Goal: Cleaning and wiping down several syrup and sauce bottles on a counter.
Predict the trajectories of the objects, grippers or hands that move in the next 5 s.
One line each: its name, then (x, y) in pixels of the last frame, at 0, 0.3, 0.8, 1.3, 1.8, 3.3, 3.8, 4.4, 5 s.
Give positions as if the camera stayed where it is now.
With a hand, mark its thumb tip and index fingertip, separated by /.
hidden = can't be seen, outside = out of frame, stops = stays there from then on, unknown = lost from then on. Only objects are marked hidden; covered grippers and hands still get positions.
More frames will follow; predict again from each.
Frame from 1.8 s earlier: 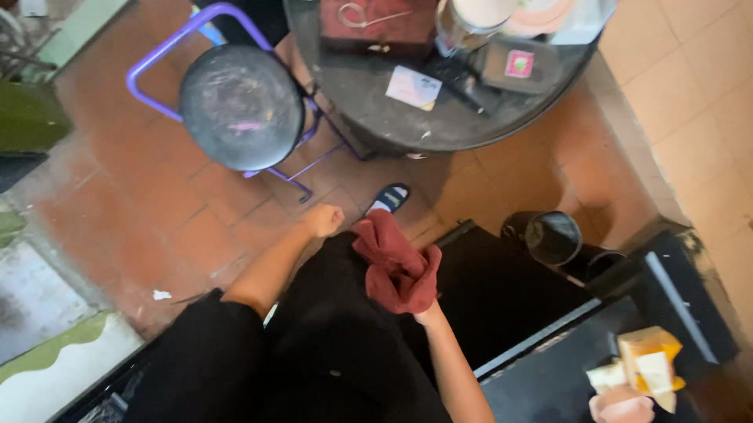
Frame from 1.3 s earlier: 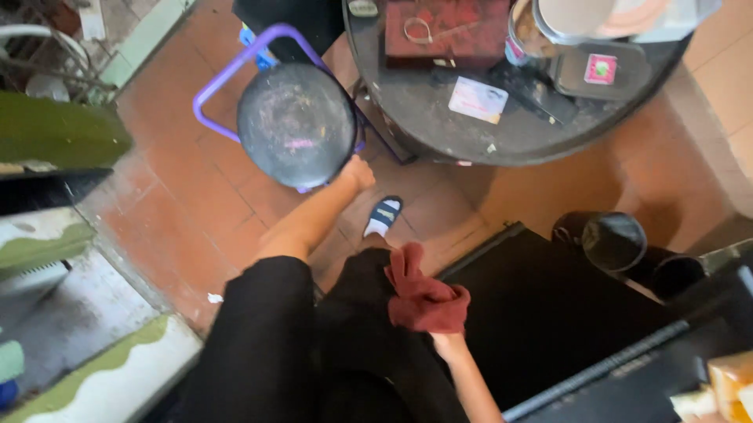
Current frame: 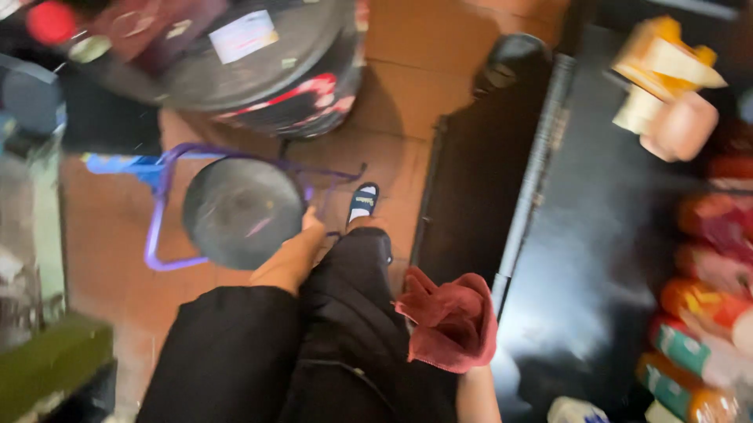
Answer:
dark red cloth: (449, 320) (467, 304) (476, 286) (522, 284) (599, 297) (641, 276) (612, 278) (602, 263) (605, 265)
purple-framed chair with round black seat: (244, 213) (241, 245) (298, 223) (373, 216) (444, 229) hidden hidden hidden hidden
left hand: (292, 218)/(315, 205) (287, 216)/(299, 216) (329, 193)/(343, 192) (392, 188)/(383, 185) (407, 219)/(416, 208) (633, 211)/(645, 214) (651, 218)/(659, 221) (646, 230)/(653, 232) (646, 230)/(650, 231)
right hand: (405, 322)/(407, 288) (514, 294)/(515, 270) (446, 305)/(436, 272) (501, 289)/(485, 252) (570, 301)/(593, 278) (633, 253)/(659, 284) (585, 240)/(637, 265) (588, 242)/(610, 258) (588, 241)/(611, 254)

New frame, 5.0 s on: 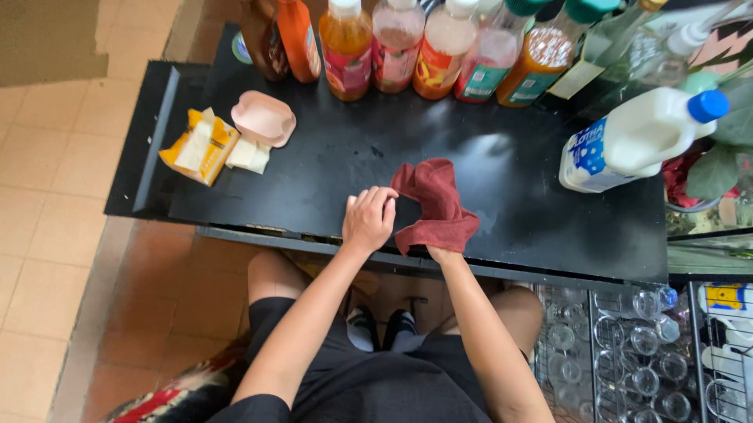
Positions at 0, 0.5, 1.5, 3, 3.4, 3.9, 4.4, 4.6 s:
dark red cloth: (437, 209) (444, 226) (435, 207) (443, 221) (465, 227) (433, 209) (426, 205) (427, 215)
pink syrup bottle with white cap: (397, 47) (397, 47) (397, 47) (409, 164) (405, 154) (416, 184) (409, 186) (411, 193)
left hand: (392, 201)/(393, 196) (403, 215)/(402, 209) (356, 90)/(360, 86) (432, 156)/(429, 125) (411, 200)/(378, 147) (415, 225)/(395, 181) (413, 225)/(393, 176) (414, 232)/(394, 184)
right hand: (415, 224)/(426, 205) (408, 225)/(431, 199) (416, 223)/(427, 205) (410, 236)/(411, 211) (442, 238)/(463, 182) (384, 194)/(418, 164) (379, 200)/(411, 161) (370, 195)/(402, 153)

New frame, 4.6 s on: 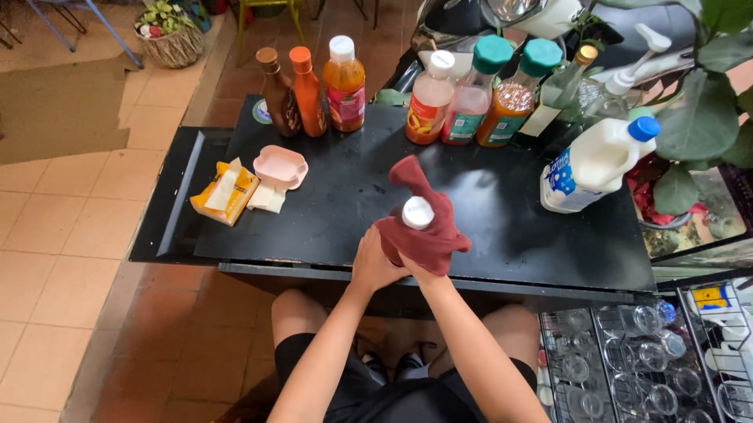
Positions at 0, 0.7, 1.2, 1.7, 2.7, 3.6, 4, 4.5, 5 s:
dark red cloth: (428, 233) (425, 229) (425, 246) (436, 216) (419, 248) (423, 228) (418, 249) (420, 222) (421, 251)
left hand: (416, 263)/(396, 220) (412, 257)/(391, 208) (408, 250)/(391, 215) (411, 254)/(388, 217) (407, 246)/(387, 209) (408, 250)/(388, 209) (406, 245)/(387, 207) (411, 252)/(389, 212) (406, 246)/(385, 207)
right hand: (379, 219)/(405, 182) (380, 224)/(410, 180) (377, 226)/(407, 195) (383, 215)/(418, 174) (376, 232)/(413, 201) (383, 212)/(412, 184) (380, 236)/(427, 207) (381, 207)/(405, 182) (379, 242)/(419, 213)

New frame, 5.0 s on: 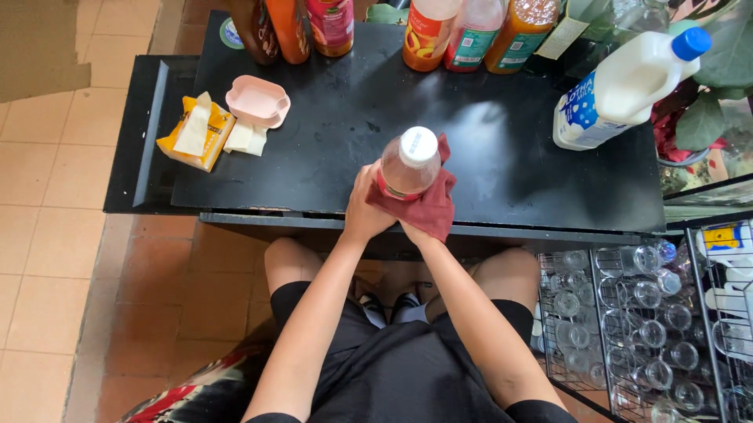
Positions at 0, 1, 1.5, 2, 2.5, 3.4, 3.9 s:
dark red cloth: (426, 202) (429, 188) (442, 193) (422, 159) (433, 188) (544, 222) (500, 232)
right hand: (380, 195)/(423, 160) (367, 180)/(417, 129) (385, 192)/(430, 139) (424, 149)/(420, 143) (376, 179)/(420, 133) (502, 260)/(481, 198) (466, 231)/(467, 214)

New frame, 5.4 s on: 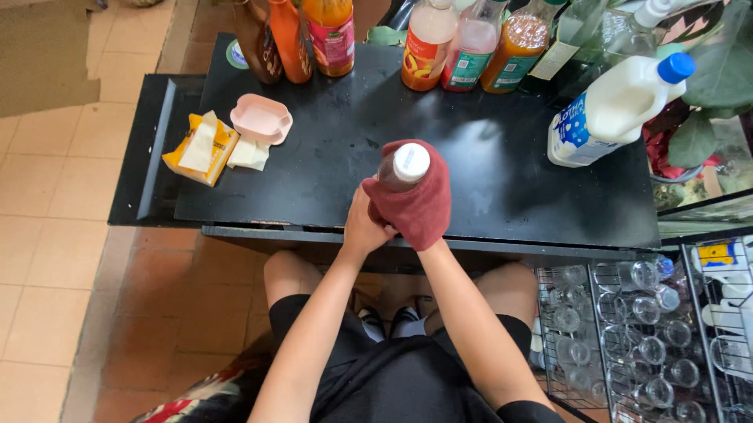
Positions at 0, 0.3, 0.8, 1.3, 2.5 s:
dark red cloth: (416, 202) (421, 226) (418, 175) (422, 202) (421, 206)
pink syrup bottle with white cap: (401, 179) (405, 182) (394, 204) (404, 184) (403, 184)
right hand: (367, 183)/(388, 155) (375, 212)/(397, 176) (386, 160)/(391, 143) (390, 176)/(399, 151) (374, 193)/(387, 166)

